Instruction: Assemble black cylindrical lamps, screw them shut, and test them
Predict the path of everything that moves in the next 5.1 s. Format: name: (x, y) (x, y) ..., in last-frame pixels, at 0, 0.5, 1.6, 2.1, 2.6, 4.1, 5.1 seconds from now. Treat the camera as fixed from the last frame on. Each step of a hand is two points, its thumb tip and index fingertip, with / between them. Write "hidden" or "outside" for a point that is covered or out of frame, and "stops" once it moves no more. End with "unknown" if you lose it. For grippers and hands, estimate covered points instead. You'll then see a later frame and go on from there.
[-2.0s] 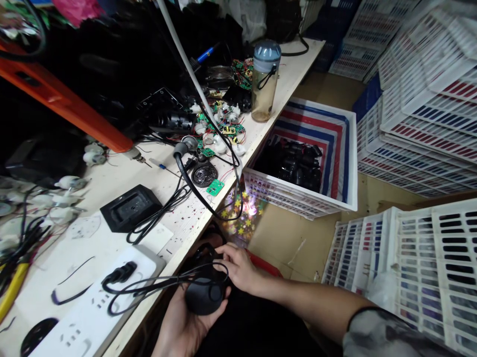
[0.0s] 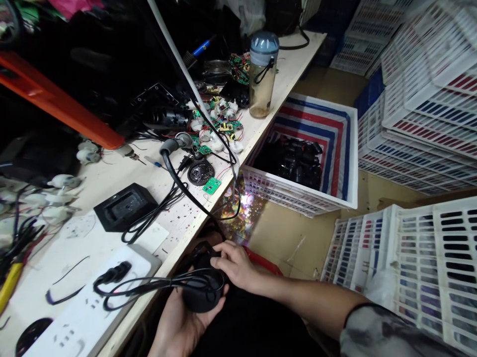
black cylindrical lamp with cord: (203, 283) (203, 283) (204, 289) outside outside outside outside
orange electric screwdriver: (57, 100) (57, 100) (57, 100) (57, 100) (57, 100) (62, 100) outside
left hand: (200, 279)/(207, 266) (197, 277)/(208, 268) (195, 281)/(208, 278) outside/(144, 328) outside outside outside
right hand: (212, 262)/(209, 258) (211, 262)/(209, 257) (212, 267)/(209, 263) outside (144, 278)/(144, 282) (22, 142)/(53, 101) unknown

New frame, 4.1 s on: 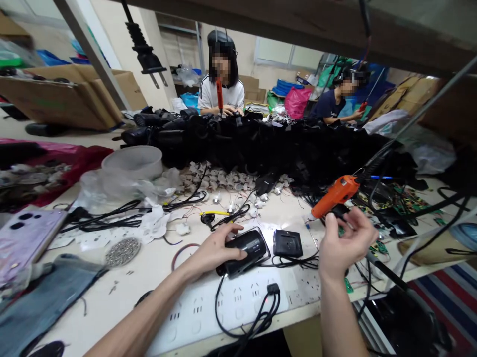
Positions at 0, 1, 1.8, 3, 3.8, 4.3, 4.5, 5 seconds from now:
black cylindrical lamp with cord: (243, 251) (244, 255) (250, 249) (251, 248) (235, 257) (236, 257) (238, 252) (241, 250)
orange electric screwdriver: (335, 197) (290, 227) (293, 252) (278, 222) (256, 231) (237, 231) (279, 249) (270, 266)
left hand: (245, 253)/(245, 232) (240, 246)/(249, 240) (256, 258)/(251, 241) (259, 263)/(252, 239) (240, 275)/(235, 245) (241, 271)/(236, 247) (240, 271)/(240, 243) (238, 268)/(237, 238)
right hand: (323, 213)/(345, 206) (324, 222)/(273, 203) (335, 270)/(264, 237) (308, 233)/(259, 216) (288, 247)/(230, 224) (272, 244)/(224, 221) (310, 282)/(235, 241) (314, 303)/(229, 257)

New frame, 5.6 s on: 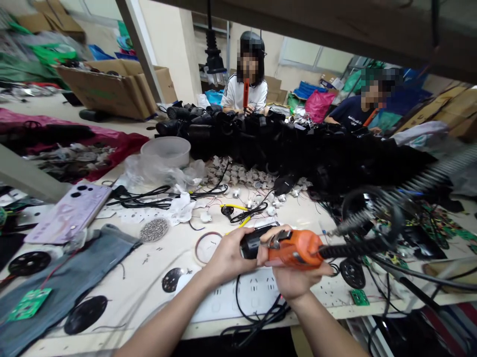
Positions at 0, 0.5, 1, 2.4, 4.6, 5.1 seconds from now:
black cylindrical lamp with cord: (258, 242) (257, 244) (268, 246) (262, 251) hidden hidden
black cylindrical lamp with cord: (285, 183) (285, 183) (285, 183) (285, 183) (292, 180) (287, 167)
orange electric screwdriver: (293, 250) (308, 251) hidden (380, 213) stops
left hand: (257, 259)/(256, 233) (259, 260)/(257, 235) (260, 267)/(260, 235) (264, 271)/(242, 243) (291, 193)/(281, 176) (287, 168)/(275, 162)
right hand: (326, 262)/(268, 240) (347, 262)/(279, 234) unknown

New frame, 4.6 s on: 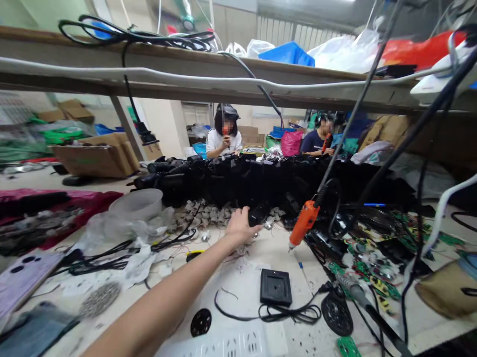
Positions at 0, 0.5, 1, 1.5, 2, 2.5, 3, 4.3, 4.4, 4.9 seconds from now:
black cylindrical lamp with cord: (257, 214) (246, 202) (183, 263) (214, 303) (213, 312) (197, 324) (202, 323) (213, 316) stops
left hand: (259, 228)/(249, 212) (246, 203)/(238, 199) (160, 266)/(176, 240) (194, 324)/(202, 275) (209, 349)/(215, 279) (197, 306)/(219, 271) outside/(215, 266) (213, 344)/(206, 302) (213, 345)/(203, 305) (213, 336)/(204, 300)

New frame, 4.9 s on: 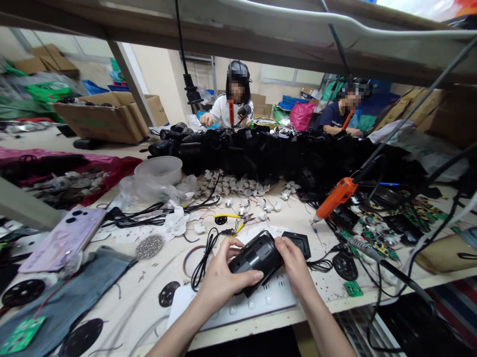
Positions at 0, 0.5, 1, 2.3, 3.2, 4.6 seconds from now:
black cylindrical lamp with cord: (255, 262) (255, 261) (254, 255) (265, 251) (266, 250) (241, 231)
orange electric screwdriver: (336, 199) (336, 199) (336, 199) (299, 213) (293, 211) (330, 237)
left hand: (258, 272)/(243, 249) (257, 267)/(241, 248) (254, 260)/(242, 240) (268, 262)/(268, 237) (265, 263)/(268, 239) (229, 220)/(244, 230)
right hand: (276, 237)/(274, 249) (274, 236)/(275, 251) (280, 233)/(280, 239) (335, 219)/(274, 195) (324, 209)/(268, 207) (387, 261)/(281, 212)

